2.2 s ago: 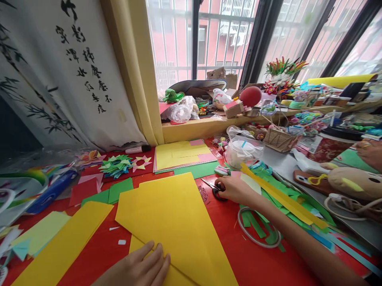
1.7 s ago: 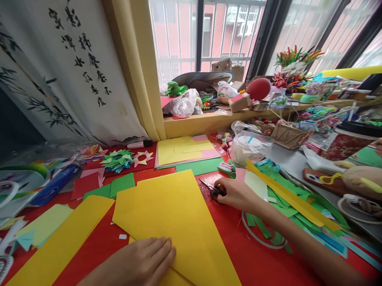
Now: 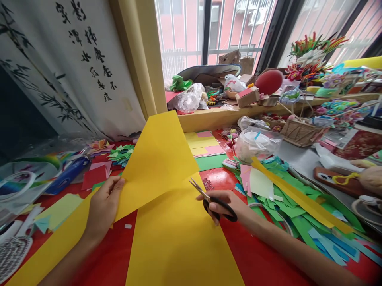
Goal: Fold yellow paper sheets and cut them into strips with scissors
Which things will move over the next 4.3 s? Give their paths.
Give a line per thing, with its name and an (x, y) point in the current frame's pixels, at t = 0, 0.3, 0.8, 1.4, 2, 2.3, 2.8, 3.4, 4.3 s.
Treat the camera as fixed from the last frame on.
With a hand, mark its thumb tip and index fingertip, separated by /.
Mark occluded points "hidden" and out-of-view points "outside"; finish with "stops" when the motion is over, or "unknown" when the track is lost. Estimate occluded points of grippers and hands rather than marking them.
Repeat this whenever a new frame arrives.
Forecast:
black-handled scissors: (209, 200) (204, 214) (204, 216) (204, 218) (204, 218) (204, 218) (201, 217) stops
large yellow paper sheet: (159, 163) (158, 154) (166, 153) (167, 150) (166, 146) (167, 147) (167, 145) (168, 153) (170, 161)
left hand: (126, 180)/(127, 181) (118, 185)/(118, 180) (120, 192)/(119, 191) (119, 196)/(116, 193) (120, 197)/(117, 196) (119, 196)/(116, 194) (118, 196)/(115, 193) (120, 196)/(117, 192) (124, 197)/(120, 193)
right hand: (208, 204)/(199, 200) (202, 227)/(194, 219) (207, 229)/(191, 218) (206, 232)/(191, 219) (206, 230)/(191, 220) (205, 230)/(191, 219) (201, 231)/(193, 221) (200, 228)/(192, 219) (200, 228)/(192, 219)

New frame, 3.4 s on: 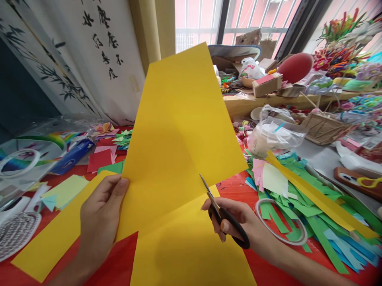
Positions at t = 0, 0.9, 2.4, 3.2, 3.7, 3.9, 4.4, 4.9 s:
black-handled scissors: (218, 210) (218, 210) (222, 208) (222, 205) (226, 206) (225, 205) (228, 204) (229, 203)
large yellow paper sheet: (179, 140) (181, 149) (188, 162) (189, 169) (194, 177) (193, 177) (195, 181) (195, 187)
left hand: (127, 182)/(124, 177) (133, 182)/(127, 178) (141, 188)/(139, 187) (145, 190)/(143, 187) (151, 192)/(149, 196) (152, 193)/(149, 196) (154, 197)/(150, 201) (156, 199)/(152, 203)
right hand: (219, 223)/(205, 211) (218, 222)/(205, 211) (219, 218)/(212, 222) (219, 216)/(216, 224) (225, 216)/(216, 219) (222, 215)/(215, 218) (224, 213)/(212, 212) (225, 213)/(215, 216)

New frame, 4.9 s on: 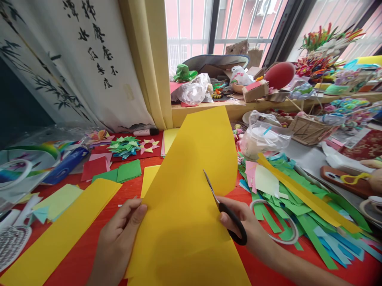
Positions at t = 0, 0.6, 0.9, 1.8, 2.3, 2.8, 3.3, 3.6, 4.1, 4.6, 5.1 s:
black-handled scissors: (220, 206) (221, 205) (220, 205) (224, 202) (225, 201) (223, 204) (235, 171) (229, 174) (214, 190) (214, 201) (220, 196)
large yellow paper sheet: (189, 191) (189, 199) (189, 199) (192, 206) (194, 208) (183, 199) (171, 207) (172, 211) (171, 206) (182, 203) (193, 214)
left hand: (150, 205)/(146, 210) (152, 209)/(149, 211) (153, 209)/(149, 212) (157, 214)/(153, 219) (159, 214)/(156, 220) (152, 205)/(148, 207) (155, 207)/(151, 207) (156, 207)/(154, 201) (181, 175)/(180, 176) (185, 170)/(186, 166) (198, 178)/(199, 173)
right hand: (215, 216)/(208, 219) (217, 214)/(209, 217) (217, 213)/(207, 214) (220, 210)/(211, 213) (220, 209)/(214, 212) (221, 212)/(212, 210) (235, 172)/(224, 171) (229, 174)/(220, 178) (210, 191)/(205, 193) (211, 208)/(203, 206) (219, 200)/(216, 208)

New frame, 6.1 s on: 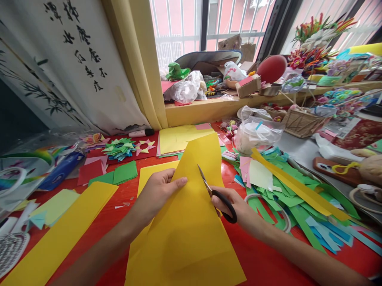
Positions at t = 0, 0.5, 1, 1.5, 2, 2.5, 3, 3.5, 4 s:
large yellow paper sheet: (185, 214) (185, 215) (187, 216) (189, 220) (191, 226) (192, 229) (194, 234) (195, 235) (192, 240)
left hand: (190, 178)/(191, 178) (189, 177)/(190, 179) (191, 180)/(192, 182) (192, 181)/(193, 185) (195, 186)/(196, 190) (199, 191)/(198, 196) (201, 194)/(202, 198) (205, 198)/(205, 202) (200, 205)/(203, 204)
right hand: (208, 197)/(207, 206) (206, 198)/(207, 207) (207, 197)/(213, 208) (207, 197)/(203, 203) (206, 199)/(213, 205) (207, 195)/(214, 203) (207, 194)/(216, 203) (208, 193)/(209, 199) (205, 196)/(208, 203)

